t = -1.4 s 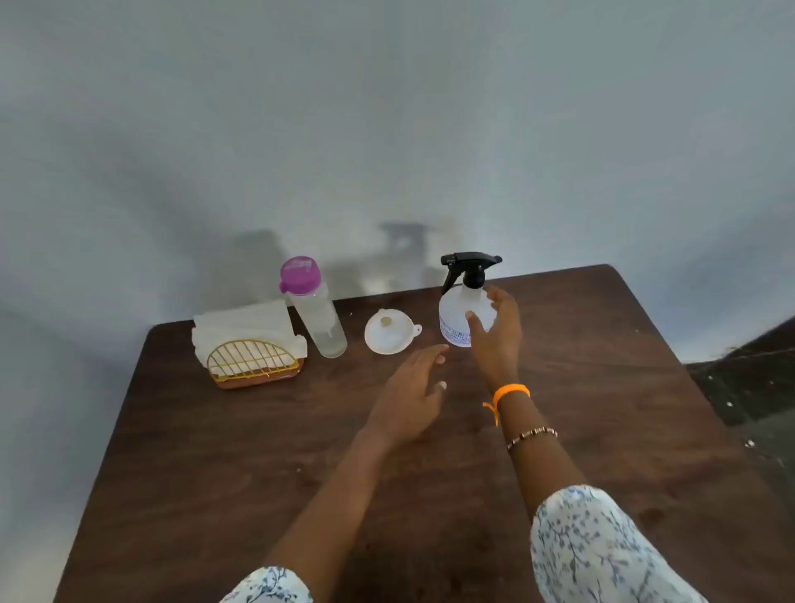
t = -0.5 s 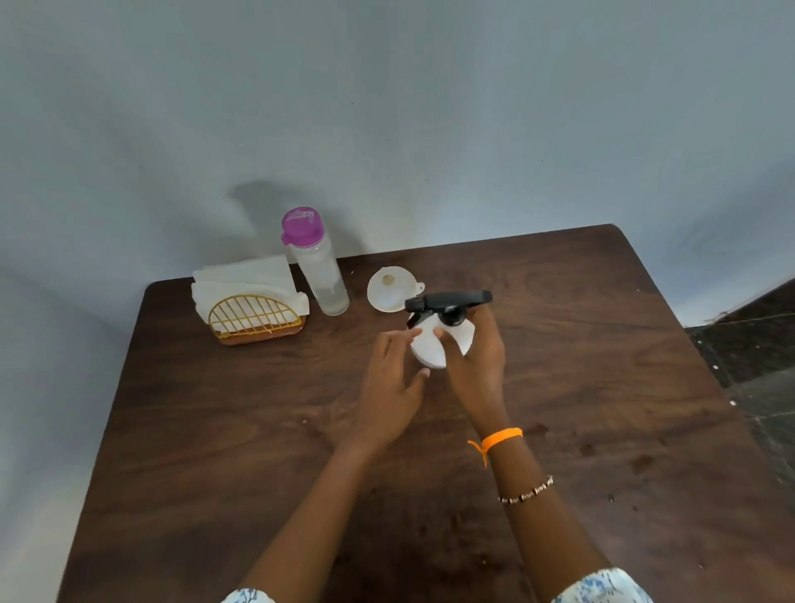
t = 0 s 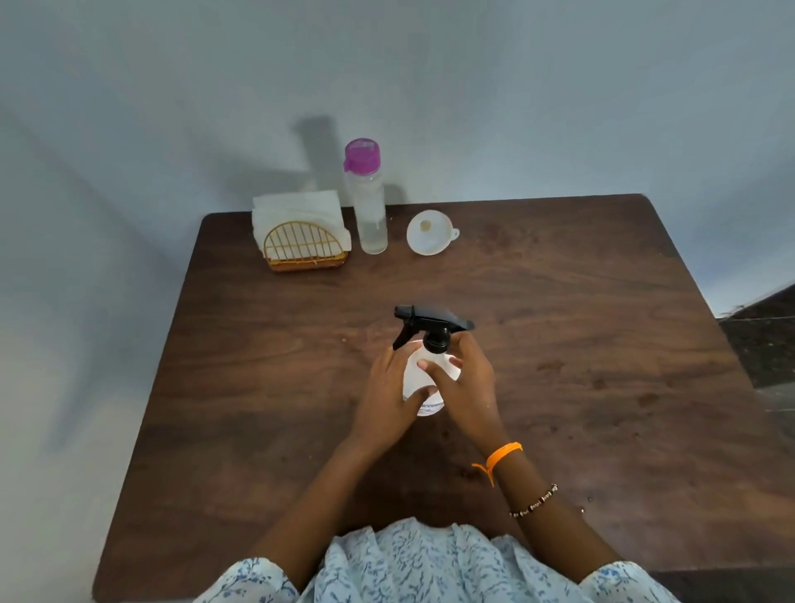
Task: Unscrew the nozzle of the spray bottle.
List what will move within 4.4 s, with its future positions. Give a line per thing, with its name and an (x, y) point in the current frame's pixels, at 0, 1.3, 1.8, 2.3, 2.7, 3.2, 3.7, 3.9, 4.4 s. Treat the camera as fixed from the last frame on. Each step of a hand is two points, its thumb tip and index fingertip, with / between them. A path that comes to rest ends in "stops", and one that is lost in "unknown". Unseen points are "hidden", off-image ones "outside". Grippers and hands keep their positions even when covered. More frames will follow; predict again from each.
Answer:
black spray nozzle with tube: (432, 324) (423, 352) (428, 354) (428, 352) (425, 349) (447, 315) (513, 234) (531, 234) (547, 246)
left hand: (431, 382)/(422, 340) (420, 392)/(413, 349) (416, 396)/(416, 348) (416, 394)/(414, 344) (420, 394)/(415, 348) stops
right hand: (421, 360)/(433, 342) (409, 378)/(431, 343) (421, 380)/(430, 338) (431, 378)/(428, 340) (429, 368)/(426, 340) (438, 337)/(443, 310) (495, 261)/(495, 248) (509, 260)/(506, 248) (525, 272)/(523, 258)

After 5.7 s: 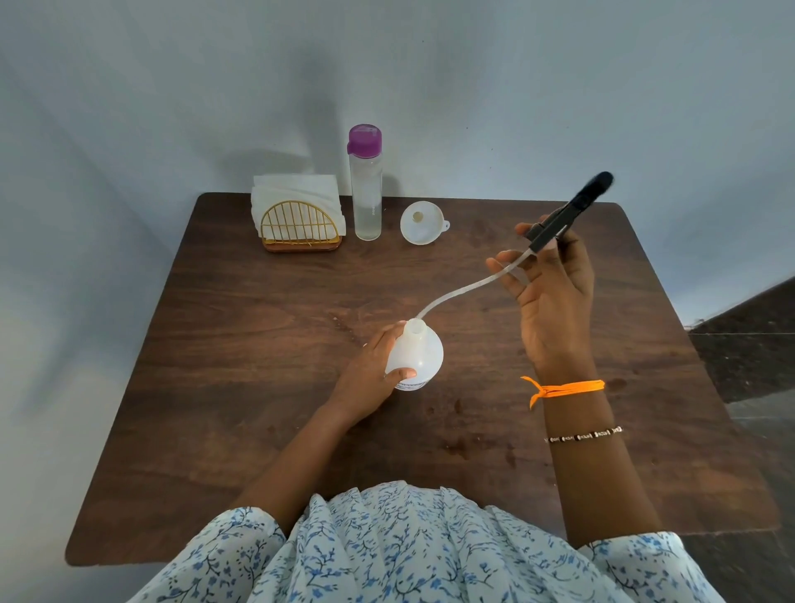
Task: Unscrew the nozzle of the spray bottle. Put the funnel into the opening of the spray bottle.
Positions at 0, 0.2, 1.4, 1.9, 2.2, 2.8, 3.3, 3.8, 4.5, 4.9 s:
black spray nozzle with tube: (569, 215) (564, 220) (474, 314) (462, 319) (455, 314) (467, 324) stops
white plastic funnel: (422, 223) (422, 223) (422, 223) (422, 223) (422, 223) (422, 223) (423, 240) (446, 266) (421, 310) (424, 312)
left hand: (414, 364)/(402, 321) (413, 365)/(402, 322) (412, 364)/(402, 321) (412, 366)/(402, 321) (393, 363)/(401, 317) (394, 261)/(400, 250) (400, 249)/(409, 239) (392, 287)/(399, 279) (422, 331)/(411, 313) (430, 338)/(422, 315)
right hand: (540, 238)/(533, 228) (540, 241)/(533, 232) (463, 324)/(475, 339) (459, 335)/(474, 334) (453, 313)/(463, 311) (443, 237)/(450, 213) (444, 235)/(442, 237) (464, 261)/(454, 251) (444, 288)/(438, 282) (446, 293)/(445, 288)

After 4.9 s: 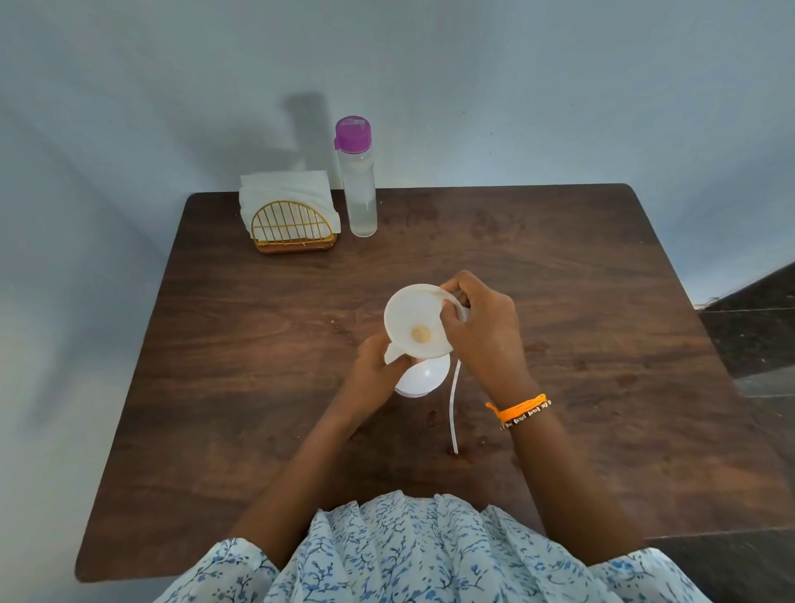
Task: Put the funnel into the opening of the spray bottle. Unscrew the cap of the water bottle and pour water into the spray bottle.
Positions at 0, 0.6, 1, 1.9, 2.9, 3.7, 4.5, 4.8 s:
clear water bottle: (359, 190) (359, 190) (359, 190) (365, 185) outside (417, 27) (412, 33) (405, 40)
purple bottle cap: (353, 134) (353, 134) (353, 134) (361, 131) outside outside outside outside
left hand: (428, 345)/(419, 321) (422, 349)/(413, 319) (388, 328)/(391, 305) (360, 229)/(353, 207) (448, 129)/(392, 67) (469, 190)/(420, 126) (453, 186)/(406, 114) (447, 185)/(394, 112)
right hand: (443, 299)/(442, 294) (436, 296)/(440, 287) (465, 254)/(443, 268) (351, 184)/(369, 163) outside outside outside outside

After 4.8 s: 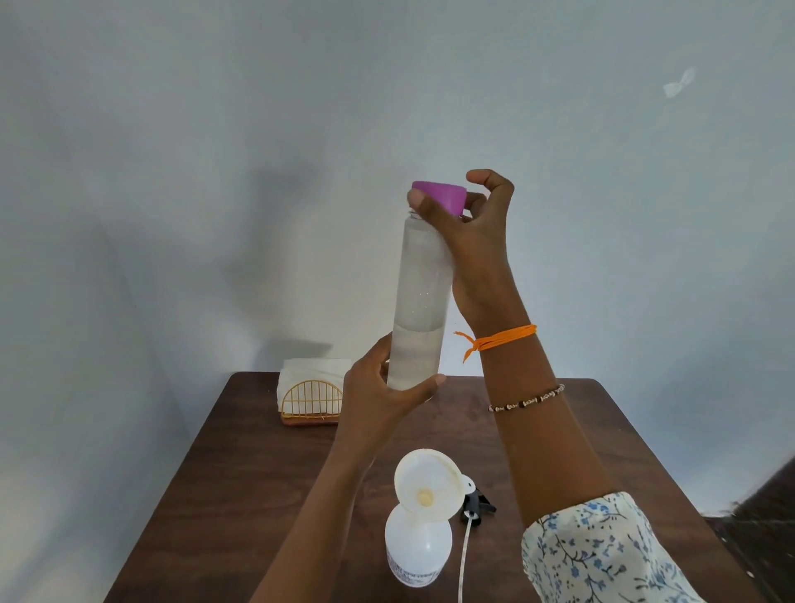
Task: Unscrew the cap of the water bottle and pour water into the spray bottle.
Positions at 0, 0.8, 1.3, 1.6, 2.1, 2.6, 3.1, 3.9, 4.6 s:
clear water bottle: (421, 298) (415, 312) (411, 313) (413, 313) (416, 311) (418, 312) (408, 317) (414, 342) (426, 347)
purple bottle cap: (439, 199) (423, 215) (417, 215) (420, 215) (427, 214) (439, 214) (491, 281) (503, 517) (500, 531)
left hand: (445, 371)/(414, 330) (442, 380)/(408, 340) (439, 379)/(407, 341) (442, 381)/(410, 343) (442, 379)/(408, 338) (440, 385)/(410, 346) (434, 387)/(403, 352) (429, 414)/(406, 376) (435, 417)/(414, 380)
right hand: (410, 199)/(463, 177) (414, 213)/(446, 184) (433, 207)/(430, 191) (404, 217)/(440, 192) (416, 217)/(427, 206) (420, 209)/(433, 202) (490, 267)/(487, 257) (492, 503)/(502, 508) (476, 367)/(486, 362)

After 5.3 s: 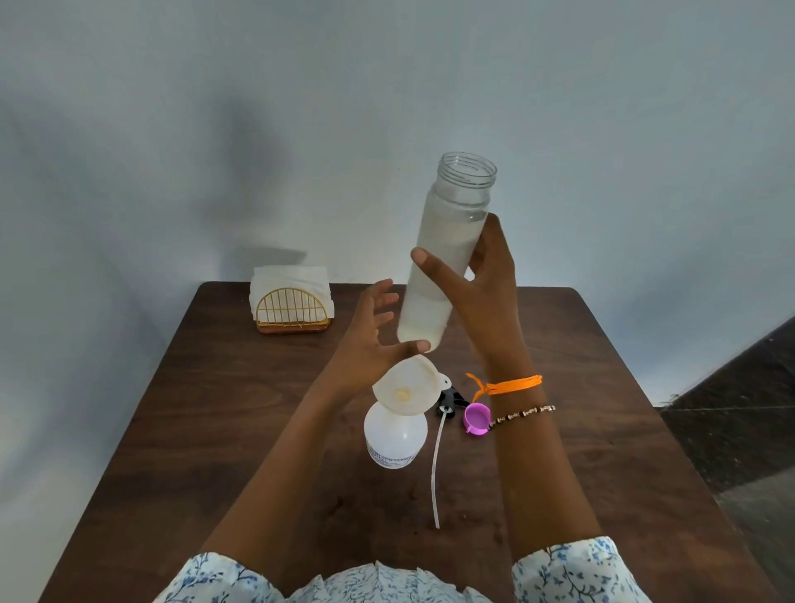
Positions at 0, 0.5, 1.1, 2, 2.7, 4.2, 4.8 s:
clear water bottle: (445, 252) (477, 325) (469, 376) (493, 383) stops
left hand: (434, 341)/(394, 280) (436, 411)/(402, 334) (430, 409)/(399, 340) stops
right hand: (415, 249)/(448, 222) (448, 312)/(470, 289) (443, 391)/(461, 340) (455, 397)/(457, 348) (455, 397)/(453, 348) (462, 402)/(454, 348) (461, 401)/(455, 349)

